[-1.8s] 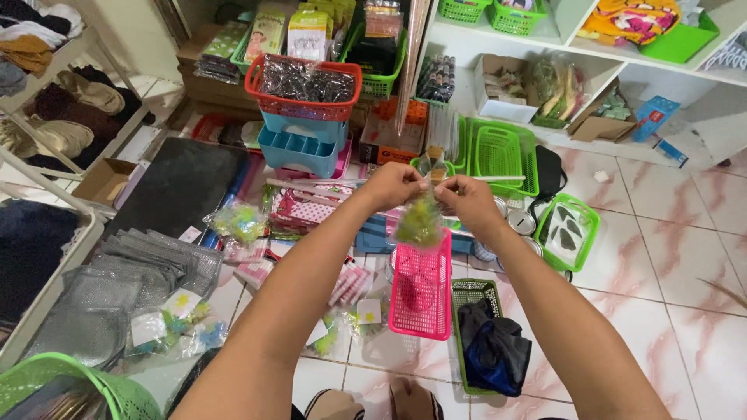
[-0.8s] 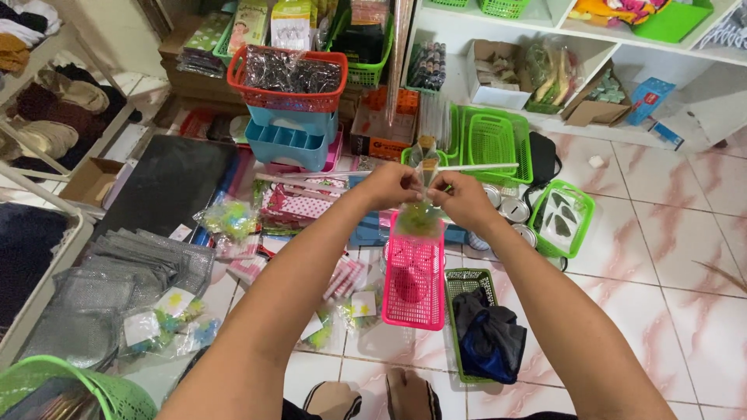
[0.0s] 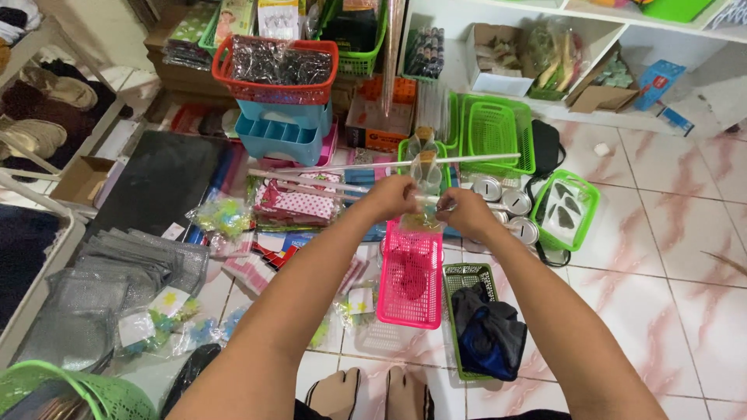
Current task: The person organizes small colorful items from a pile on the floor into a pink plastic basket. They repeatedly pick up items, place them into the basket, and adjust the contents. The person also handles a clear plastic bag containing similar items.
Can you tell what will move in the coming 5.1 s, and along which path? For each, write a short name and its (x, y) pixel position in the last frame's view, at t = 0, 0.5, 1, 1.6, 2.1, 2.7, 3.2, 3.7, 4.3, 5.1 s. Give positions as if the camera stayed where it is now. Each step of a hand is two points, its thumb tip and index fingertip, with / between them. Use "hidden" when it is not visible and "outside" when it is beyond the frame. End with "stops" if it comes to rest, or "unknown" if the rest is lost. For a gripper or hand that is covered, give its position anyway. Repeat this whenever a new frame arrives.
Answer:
clear packet of yellow-green items: (421, 217) (416, 214) (416, 217) (414, 232) (418, 220) stops
clear packet of blue-green items: (319, 333) (319, 333) (319, 333) (319, 333) (319, 333) (319, 333) (319, 333) (319, 333) (314, 333) (286, 222)
left hand: (417, 211)/(412, 194) (406, 207)/(405, 196) (398, 228)/(390, 215) (416, 247)/(395, 219) (389, 240)/(385, 217) (384, 223)/(374, 203) (287, 245)/(284, 244) (266, 287)/(263, 278) (289, 309)/(273, 302) (277, 233)/(274, 238)
right hand: (438, 218)/(442, 208) (431, 212)/(429, 204) (432, 218)/(455, 188) (438, 218)/(439, 214) (438, 214)/(444, 210) (429, 199)/(443, 179) (327, 247)/(329, 233) (300, 271)/(289, 255) (311, 319)/(321, 314) (301, 225)/(302, 210)

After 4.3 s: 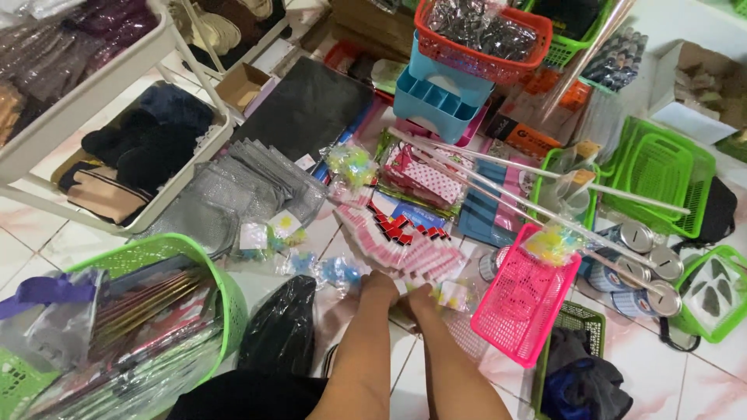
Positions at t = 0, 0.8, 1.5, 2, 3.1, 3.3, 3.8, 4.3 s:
clear packet of blue-green items: (402, 313) (451, 211) (614, 247) (615, 245) (613, 252) (613, 249) (598, 266) (595, 258)
left hand: (393, 283)/(377, 270) (433, 216)/(422, 217) (628, 208)/(615, 205) (621, 203)/(607, 203) (637, 225)/(628, 215) (645, 223)/(633, 210) (579, 239)/(578, 231) (584, 235)/(581, 228)
right hand: (399, 297)/(408, 296) (470, 220)/(470, 203) (673, 223)/(674, 220) (661, 219)/(670, 218) (651, 226)/(638, 228) (652, 226)/(638, 226) (648, 259)/(642, 256) (636, 249)/(639, 236)

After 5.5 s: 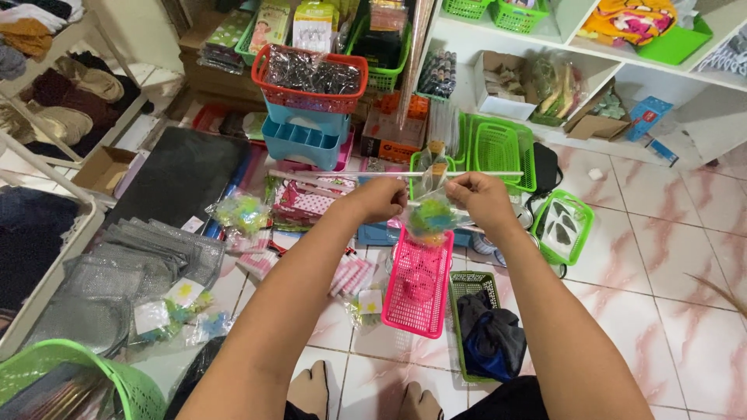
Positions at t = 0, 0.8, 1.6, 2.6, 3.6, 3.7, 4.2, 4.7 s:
clear packet of blue-green items: (431, 216) (454, 229) (455, 209) (446, 214) (442, 192) (454, 189) (443, 188) (447, 190)
left hand: (398, 212)/(401, 205) (456, 207)/(458, 196) (466, 179)/(462, 178) (473, 178)/(467, 174) (459, 164)/(457, 161) (465, 169)/(462, 167) (462, 147)/(459, 146) (456, 148)/(452, 149)
right hand: (449, 185)/(449, 187) (464, 192)/(465, 187) (483, 181)/(481, 183) (465, 194)/(463, 197) (463, 208)/(462, 201) (468, 192)/(468, 180) (470, 199)/(471, 198) (469, 205)/(468, 200)

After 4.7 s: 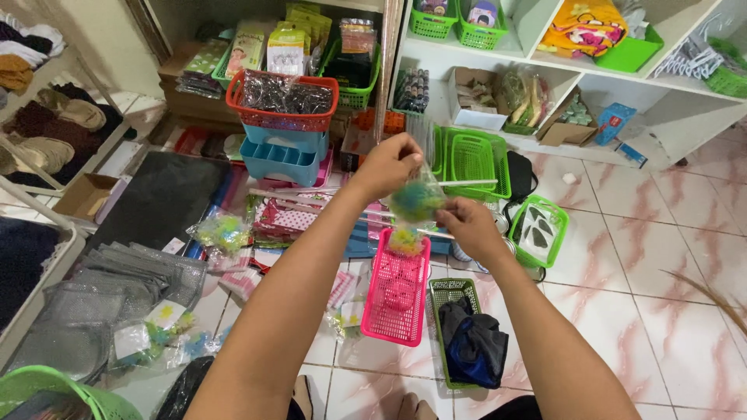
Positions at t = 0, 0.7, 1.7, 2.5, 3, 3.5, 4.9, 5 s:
clear packet of blue-green items: (416, 199) (409, 226) (417, 216) (417, 231) (411, 240) (410, 242) stops
left hand: (419, 160)/(417, 160) (430, 208)/(429, 199) (421, 189)/(419, 185) (411, 214)/(409, 208) (399, 233)/(398, 229) (404, 224)/(399, 219) stops
right hand: (438, 212)/(438, 208) (434, 210)/(435, 211) (443, 206)/(441, 206) (443, 213)/(441, 212) (431, 239)/(431, 235) (435, 233)/(435, 230) (427, 237)/(434, 217) (428, 238)/(435, 217)

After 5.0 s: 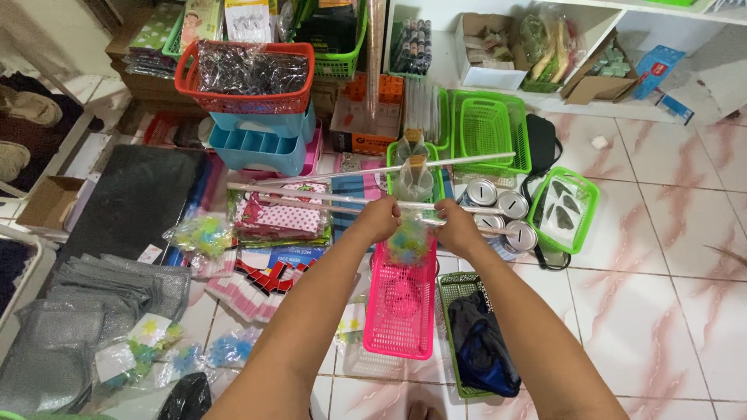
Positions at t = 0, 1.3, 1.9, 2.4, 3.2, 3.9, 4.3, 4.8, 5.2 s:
clear packet of yellow and blue items: (350, 323) (350, 323) hidden hidden (355, 241) (403, 215) (400, 224) (408, 208) (410, 211)
left hand: (400, 222)/(395, 215) (270, 324)/(277, 315) (278, 359)/(285, 341) (271, 337)/(274, 321) (342, 228)/(348, 225) (387, 193)/(389, 197) (396, 192)/(392, 197) (396, 184)/(378, 174) (400, 191)/(398, 192)
right hand: (429, 232)/(438, 207) (309, 329)/(305, 313) (323, 352)/(322, 349) (317, 339)/(319, 337) (366, 231)/(376, 222) (429, 196)/(430, 194) (392, 229)/(405, 200) (422, 221)/(421, 196) (434, 197)/(431, 197)

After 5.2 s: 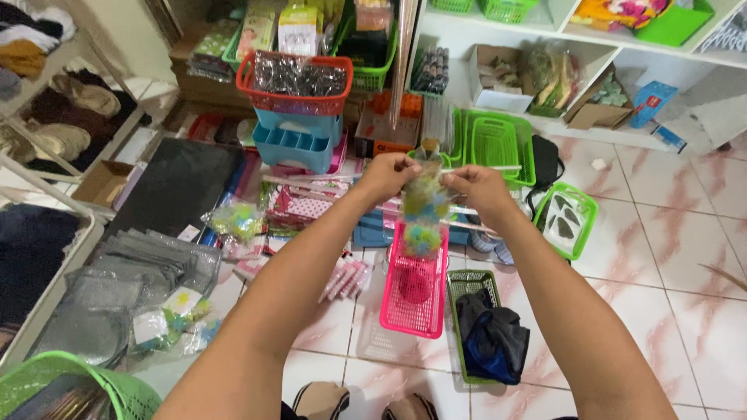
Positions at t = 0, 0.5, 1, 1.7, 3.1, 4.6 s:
clear packet of yellow and blue items: (425, 195) (425, 201) (423, 209) (426, 215) (421, 222) (419, 225)
left hand: (420, 171)/(418, 174) (431, 173)/(427, 173) (431, 179)/(425, 181) (431, 192)/(425, 192) (411, 218)/(413, 215) (408, 280)/(411, 276)
right hand: (448, 177)/(445, 178) (447, 174)/(440, 182) (445, 190)/(445, 192) (441, 206)/(444, 201) (432, 224)/(432, 224) (435, 226)/(431, 205)

